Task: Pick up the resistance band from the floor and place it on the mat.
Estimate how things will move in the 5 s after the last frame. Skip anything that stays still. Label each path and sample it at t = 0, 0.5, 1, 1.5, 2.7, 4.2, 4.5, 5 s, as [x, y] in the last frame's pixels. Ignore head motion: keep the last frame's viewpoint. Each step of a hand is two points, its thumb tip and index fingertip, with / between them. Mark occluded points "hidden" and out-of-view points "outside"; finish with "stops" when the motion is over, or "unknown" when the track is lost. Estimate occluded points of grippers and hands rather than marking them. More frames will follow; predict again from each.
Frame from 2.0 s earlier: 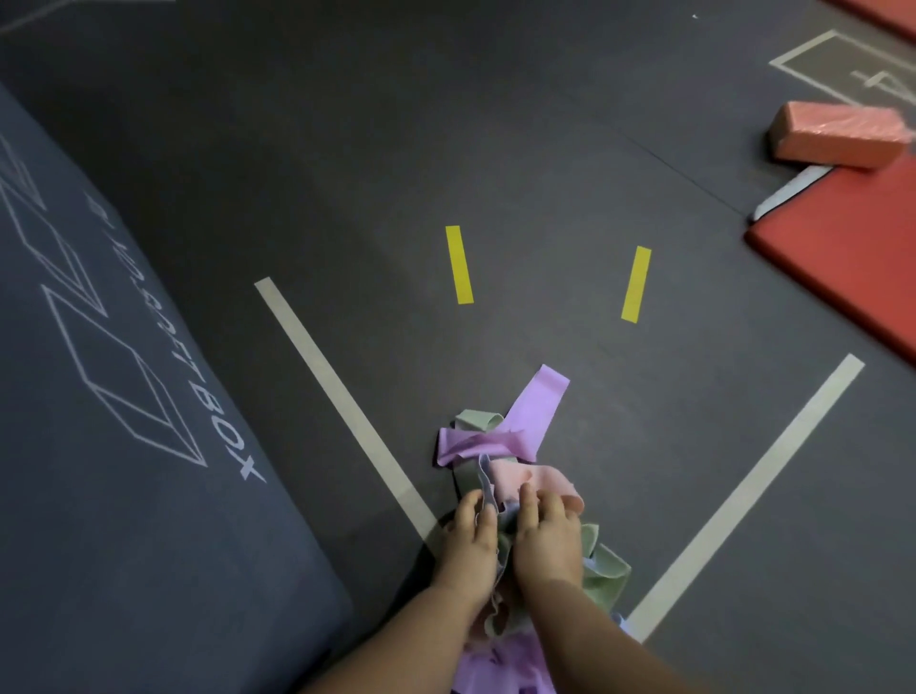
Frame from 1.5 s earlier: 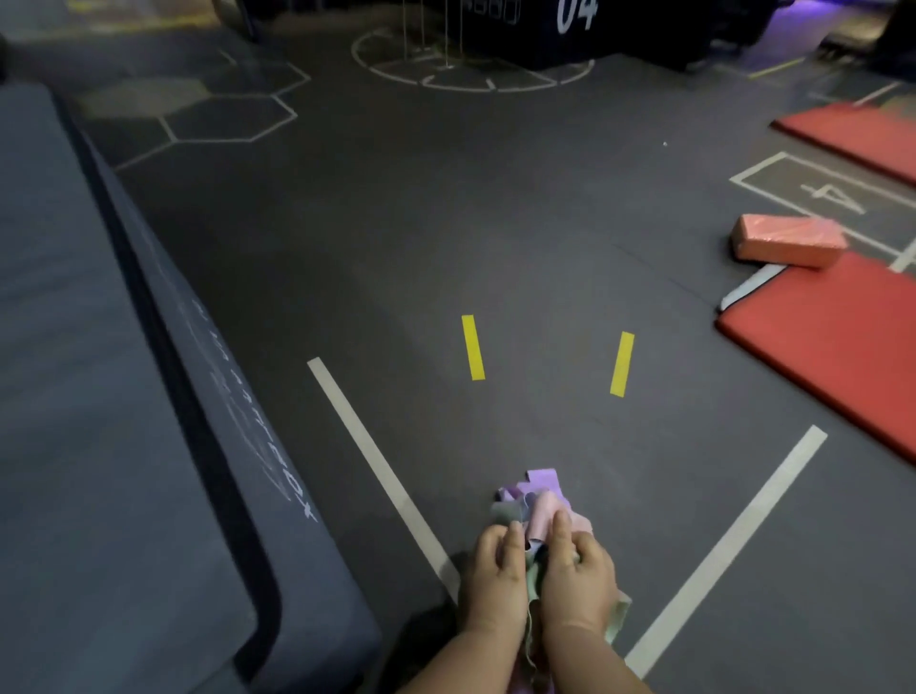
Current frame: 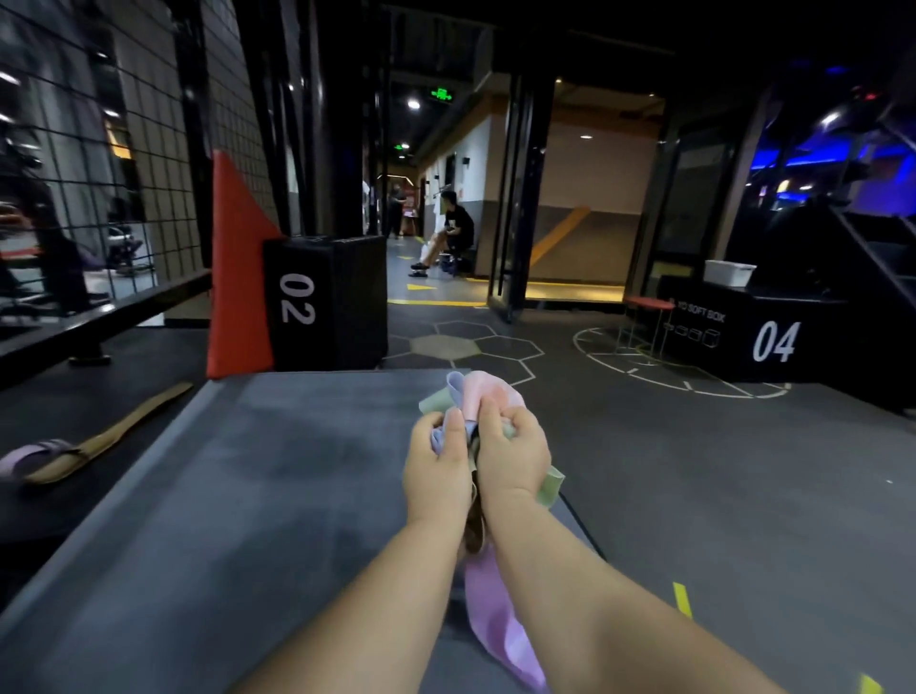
bundle of pastel resistance bands: [479, 436] [405, 479] [411, 519] [414, 523] [424, 540] hidden hidden hidden
left hand: [451, 409]/[455, 415] [379, 431]/[379, 444] [406, 499]/[381, 475] [415, 513]/[395, 496] [471, 486]/[447, 460] outside outside outside
right hand: [492, 400]/[493, 436] [410, 423]/[409, 447] [433, 488]/[432, 462] [432, 510]/[435, 486] [545, 498]/[541, 476] outside outside outside

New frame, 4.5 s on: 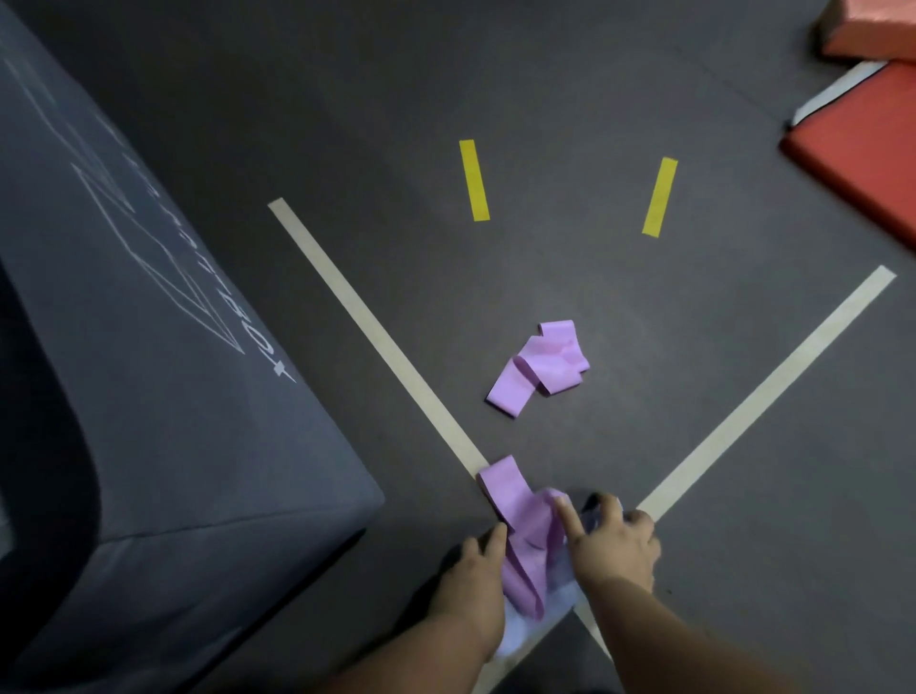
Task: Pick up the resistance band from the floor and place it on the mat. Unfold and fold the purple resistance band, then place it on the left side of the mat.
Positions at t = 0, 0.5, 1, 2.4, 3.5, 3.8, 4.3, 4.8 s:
bunch of purple and blue resistance bands: [532, 551] [512, 487] [514, 403] [504, 373] hidden hidden hidden hidden
left hand: [492, 588]/[497, 520] [478, 482]/[483, 425] [479, 425]/[474, 378] [503, 373]/[507, 389] unknown
right hand: [559, 495]/[591, 503] [541, 451]/[554, 412] [536, 371]/[538, 339] [498, 367]/[492, 374] unknown

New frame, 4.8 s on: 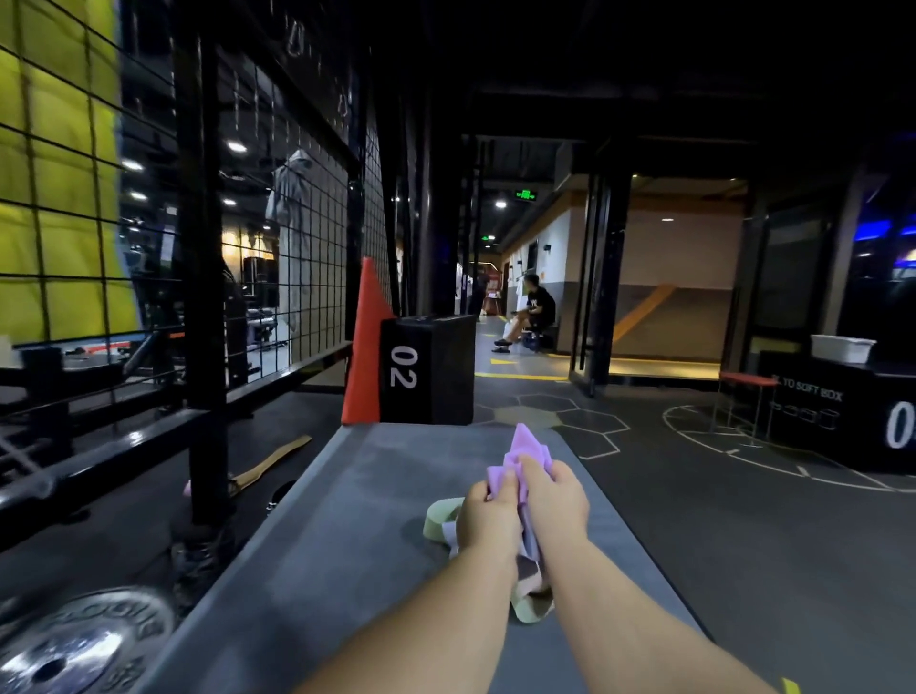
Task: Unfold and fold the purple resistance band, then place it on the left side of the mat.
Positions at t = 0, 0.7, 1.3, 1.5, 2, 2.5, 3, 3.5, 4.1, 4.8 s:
bunch of purple and blue resistance bands: [521, 465] [510, 503] [505, 511] [504, 500] [500, 509] [504, 520] [514, 511] [529, 524] stops
purple resistance band: hidden hidden hidden hidden [492, 509] [492, 522] [491, 508] [491, 510] [496, 507] [519, 526]
left hand: [508, 464]/[515, 486] [489, 481]/[496, 497] [497, 512]/[468, 494] [498, 492]/[478, 494] [480, 504]/[471, 484] [477, 517]/[469, 504] [473, 504]/[459, 489] [478, 514]/[464, 496] [477, 520]/[476, 526] [485, 545]/[494, 542]
right hand: [525, 464]/[530, 488] [525, 482]/[535, 493] [517, 507]/[531, 503] [509, 504]/[521, 500] [519, 497]/[525, 493] [516, 506]/[524, 498] [538, 480]/[537, 483] [527, 507]/[521, 520] [512, 462]/[511, 490] [536, 452]/[526, 462]

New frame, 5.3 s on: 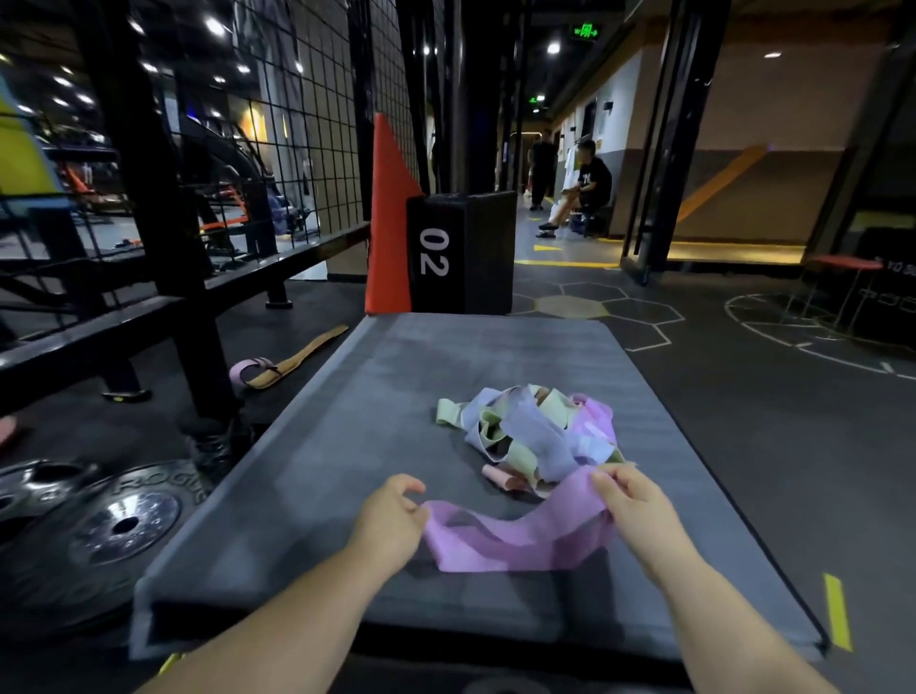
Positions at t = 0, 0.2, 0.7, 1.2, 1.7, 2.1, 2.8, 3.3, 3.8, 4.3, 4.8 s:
purple resistance band: [518, 538] [514, 547] [517, 536] [504, 532] [512, 547] [513, 545] [510, 545] [503, 548] stops
left hand: [420, 507]/[420, 488] [409, 522]/[416, 506] [416, 517]/[431, 517] [407, 508]/[400, 515] [402, 526]/[407, 523] [396, 527]/[422, 531] [426, 519]/[405, 527] [402, 523]/[389, 494] [382, 507]/[380, 520] [384, 512]/[380, 523] [420, 517]/[426, 506]
right hand: [594, 480]/[587, 489] [582, 496]/[582, 494] [590, 554]/[591, 507] [578, 511]/[594, 528] [601, 550]/[595, 531] [597, 527]/[595, 537] [606, 541]/[589, 523] [603, 540]/[611, 529] [595, 531]/[602, 521] [597, 538]/[602, 531] [548, 528]/[554, 526]

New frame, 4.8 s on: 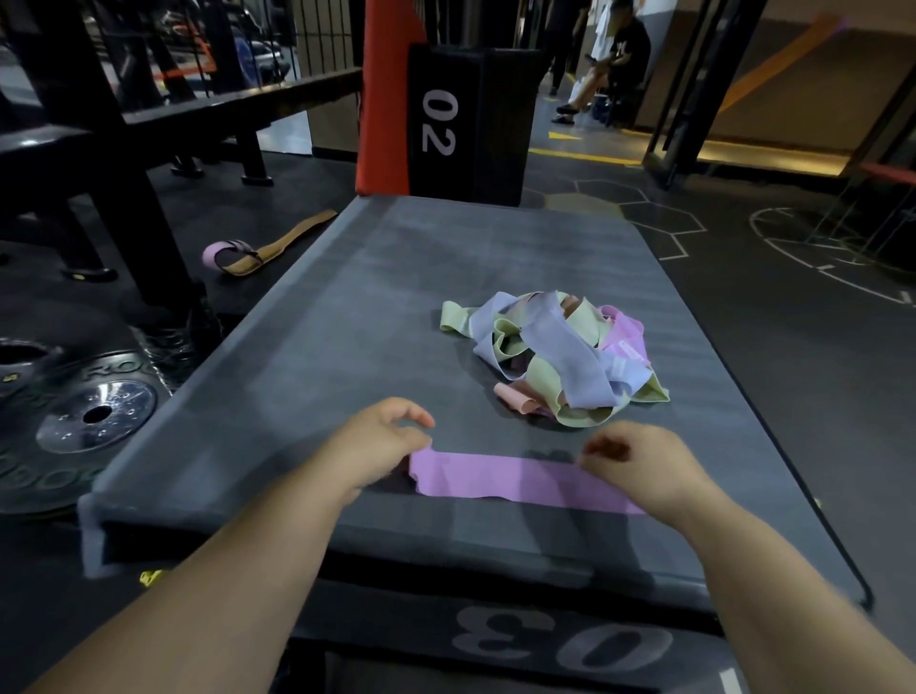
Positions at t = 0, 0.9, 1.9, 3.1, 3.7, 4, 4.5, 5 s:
purple resistance band: [515, 481] [524, 462] [547, 462] [551, 478] [556, 473] [589, 480] [596, 489] [599, 492]
left hand: [424, 439]/[432, 428] [516, 490]/[519, 393] [497, 477]/[503, 407] [515, 470]/[493, 462] [491, 463]/[505, 457] [529, 479]/[536, 472] [561, 491]/[561, 472] [570, 498]/[600, 475]
right hand: [576, 462]/[584, 461] [523, 445]/[529, 446] [586, 441]/[580, 442] [598, 473]/[612, 462] [613, 464]/[618, 459] [633, 455]/[642, 445] [640, 449]/[633, 435] [624, 462]/[616, 426]

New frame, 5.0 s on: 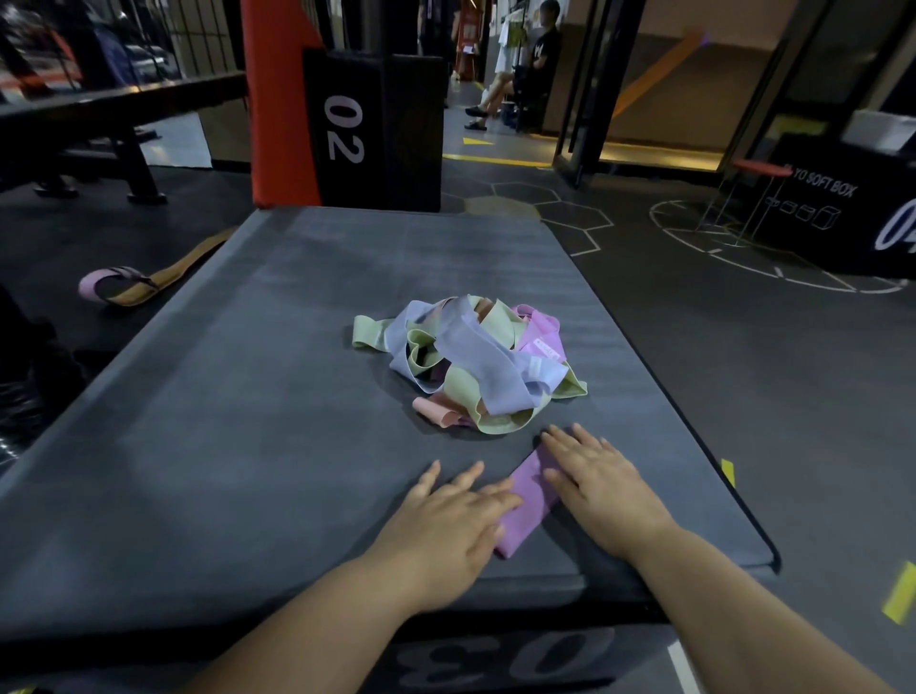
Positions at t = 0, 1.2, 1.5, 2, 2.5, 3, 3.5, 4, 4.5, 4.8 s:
purple resistance band: [527, 499] [531, 495] [527, 496] [527, 491] [393, 509] [237, 498] [216, 499] stops
left hand: [497, 512]/[526, 482] [502, 503]/[487, 505] [499, 504]/[476, 473] [489, 506]/[472, 505] [351, 537]/[335, 533] [189, 541]/[171, 548] [171, 537]/[145, 533] [168, 528]/[145, 504] [192, 527]/[180, 466] [194, 531]/[183, 469]
right hand: [548, 465]/[540, 427] [578, 458]/[572, 434] [574, 458]/[573, 458] [573, 451]/[579, 452] [447, 466]/[455, 463] [283, 426]/[276, 421] [261, 430]/[256, 423] [254, 430]/[245, 412] [210, 464]/[211, 419] [212, 463]/[213, 420]

